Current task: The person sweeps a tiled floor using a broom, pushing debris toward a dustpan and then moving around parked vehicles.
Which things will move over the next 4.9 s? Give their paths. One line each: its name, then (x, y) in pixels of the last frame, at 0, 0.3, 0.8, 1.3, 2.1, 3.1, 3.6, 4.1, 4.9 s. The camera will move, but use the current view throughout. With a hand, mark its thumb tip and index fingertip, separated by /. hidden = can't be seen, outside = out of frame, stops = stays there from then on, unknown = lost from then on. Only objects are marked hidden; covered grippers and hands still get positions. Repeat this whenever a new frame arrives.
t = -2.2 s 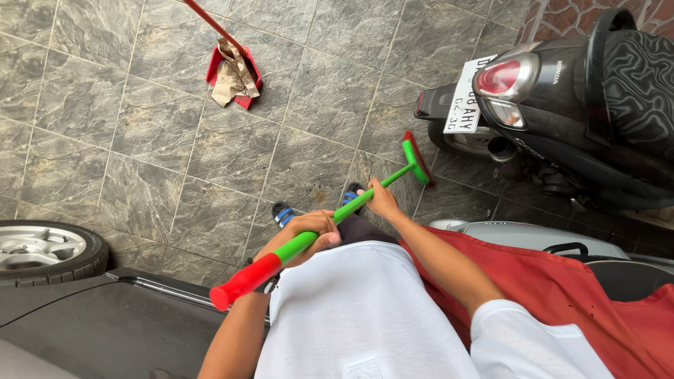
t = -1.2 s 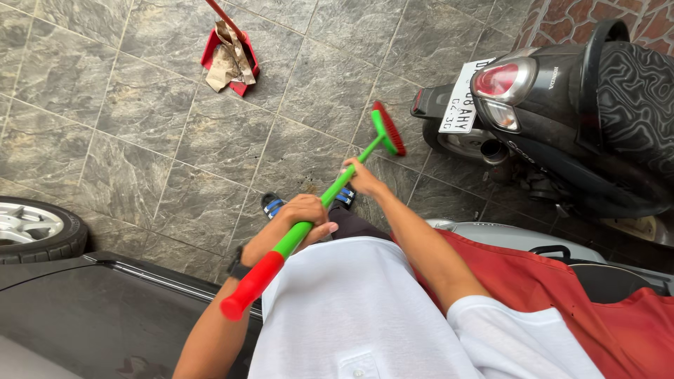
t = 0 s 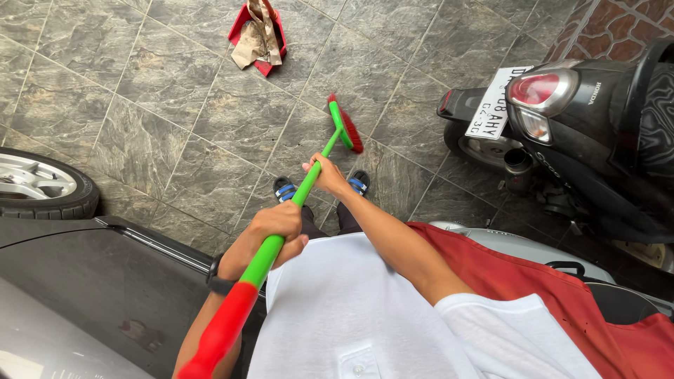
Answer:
green and red broom: (301, 193) (313, 205) (276, 203) (265, 206) (222, 217) (241, 238) (269, 236) (227, 234) (241, 231)
left hand: (307, 239)/(283, 242) (304, 254)/(280, 254) (266, 249)/(239, 252) (208, 242)/(212, 245) (146, 314)/(154, 281) (222, 306)/(194, 309) (240, 286)/(219, 286) (211, 300)/(186, 301) (204, 283)/(182, 285)
right hand: (303, 166)/(313, 169) (327, 178)/(335, 178) (283, 174)/(294, 177) (303, 175)/(313, 176) (252, 185)/(263, 184) (253, 200)/(267, 196) (280, 220)/(294, 219) (234, 198)/(249, 200) (255, 211)/(268, 211)

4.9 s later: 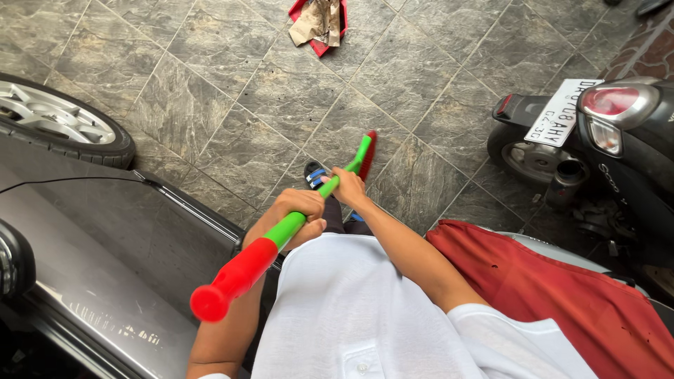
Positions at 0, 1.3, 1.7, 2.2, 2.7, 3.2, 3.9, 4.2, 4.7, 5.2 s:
green and red broom: (325, 189) (287, 148) (328, 140) (338, 122) (399, 124) (354, 107) (312, 63) (319, 51) (323, 16) outside
red dustpan with orange handle and crumpled paper: (319, 22) (319, 22) (319, 22) (319, 22) (319, 22) (319, 22) outside outside outside outside
left hand: (321, 225)/(300, 223) (286, 179)/(262, 183) (310, 152)/(294, 162) (365, 128)/(344, 140) (417, 120)/(404, 129) (374, 90)/(364, 107) (298, 31)/(295, 53) (306, 19)/(304, 39) outside outside
right hand: (321, 178)/(332, 181) (287, 136)/(297, 134) (344, 133)/(354, 127) (329, 121)/(336, 117) (407, 123)/(402, 116) (359, 106)/(356, 104) (332, 62)/(326, 62) (339, 47)/(333, 46) (335, 25)/(330, 21) outside

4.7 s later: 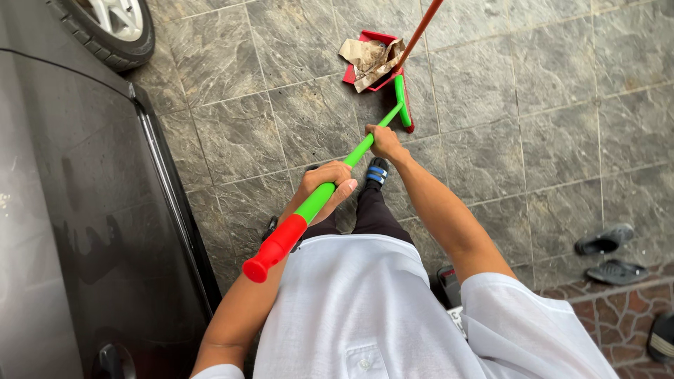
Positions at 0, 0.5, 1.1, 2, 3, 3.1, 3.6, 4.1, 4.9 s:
green and red broom: (353, 159) (366, 130) (329, 165) (305, 175) (342, 146) (349, 149) (371, 148) (331, 185) (331, 167)
red dustpan with orange handle and crumpled paper: (374, 61) (362, 37) (366, 21) stops
left hand: (354, 182)/(342, 190) (381, 145)/(369, 157) (334, 182)/(316, 192) (289, 190)/(283, 204) (323, 155)/(327, 163) (329, 151)/(333, 166) (376, 156)/(374, 161) (327, 197)/(324, 213) (336, 194)/(316, 201)
right hand: (369, 142)/(368, 137) (374, 108)/(375, 105) (334, 148)/(340, 146) (323, 153)/(321, 143) (364, 122)/(363, 116) (376, 127)/(375, 121) (372, 129)/(374, 114) (331, 154)/(337, 149) (327, 145)/(341, 146)

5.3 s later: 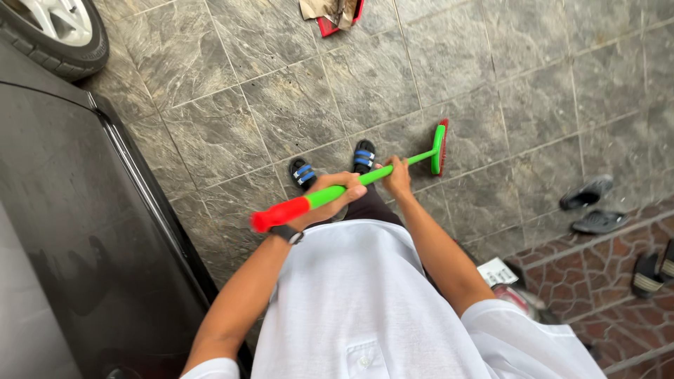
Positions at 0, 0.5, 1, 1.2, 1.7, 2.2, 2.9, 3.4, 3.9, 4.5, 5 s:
green and red broom: (368, 178) (331, 169) (433, 201) (449, 180) (506, 175) (486, 158) (514, 135) (562, 81) (578, 112) (646, 91) (673, 85)
left hand: (364, 191)/(359, 196) (331, 195)/(314, 199) (455, 216)/(442, 218) (493, 202)/(472, 200) (576, 192)/(554, 189) (557, 178)/(540, 179) (579, 137)/(563, 134) (665, 72)/(645, 60) (671, 113)/(659, 102) outside outside
right hand: (375, 164)/(388, 162) (339, 155)/(352, 156) (432, 191)/(442, 189) (430, 167)/(435, 174) (479, 170)/(485, 172) (451, 143)/(456, 147) (485, 130)/(493, 132) (514, 86)/(516, 95) (530, 110)/(534, 108) (590, 100)/(592, 107) (602, 78)/(598, 90)

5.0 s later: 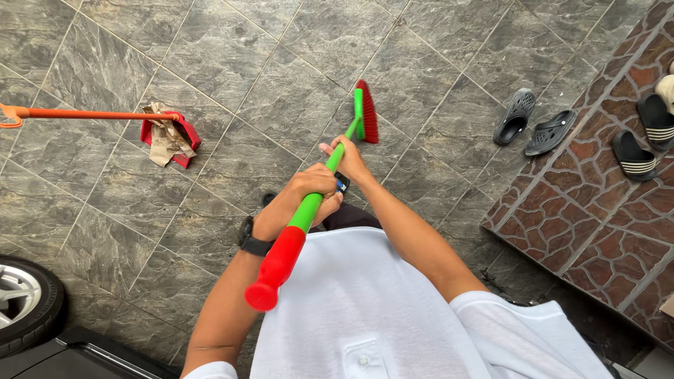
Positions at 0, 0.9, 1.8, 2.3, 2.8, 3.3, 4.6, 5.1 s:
green and red broom: (331, 165) (360, 99) (357, 39) (414, 59) (445, 29) (475, 44) outside outside
left hand: (342, 198)/(319, 200) (378, 108)/(352, 109) (377, 16)/(351, 18) (442, 38)/(419, 41) (500, 11)/(474, 5) (533, 23)/(507, 29) outside outside
right hand: (319, 146)/(333, 149) (351, 89)/(364, 98) (354, 51)/(366, 57) (417, 69)/(427, 62) (420, 54)/(426, 53) (457, 53)/(464, 50) outside (526, 26)/(527, 41)

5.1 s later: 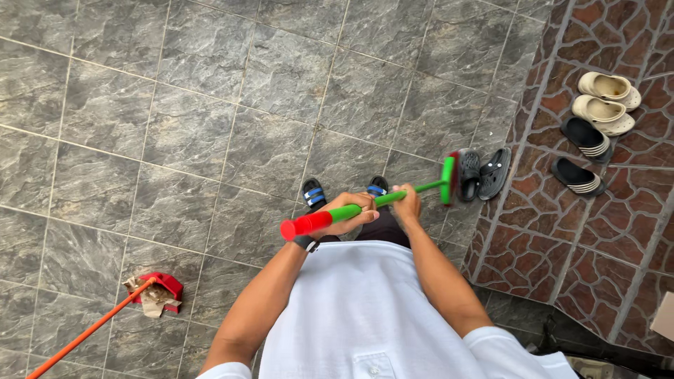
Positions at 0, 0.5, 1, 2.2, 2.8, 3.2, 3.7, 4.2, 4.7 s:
green and red broom: (381, 201) (408, 183) (409, 173) (455, 166) (407, 177) (427, 160) (384, 179) (386, 193) (355, 222)
left hand: (380, 216)/(359, 219) (423, 209)/(403, 211) (444, 202)/(422, 205) (486, 204)/(466, 198) (449, 216)/(425, 218) (451, 192)/(436, 191) (424, 222)/(389, 226) (408, 231)/(383, 236) (368, 272)/(344, 283)
right hand: (393, 182)/(400, 191) (407, 168)/(418, 171) (393, 153)/(400, 157) (445, 147)/(455, 148) (386, 164)/(396, 165) (423, 140)/(431, 123) (371, 170)/(380, 165) (377, 178)/(387, 177) (351, 193)/(366, 189)

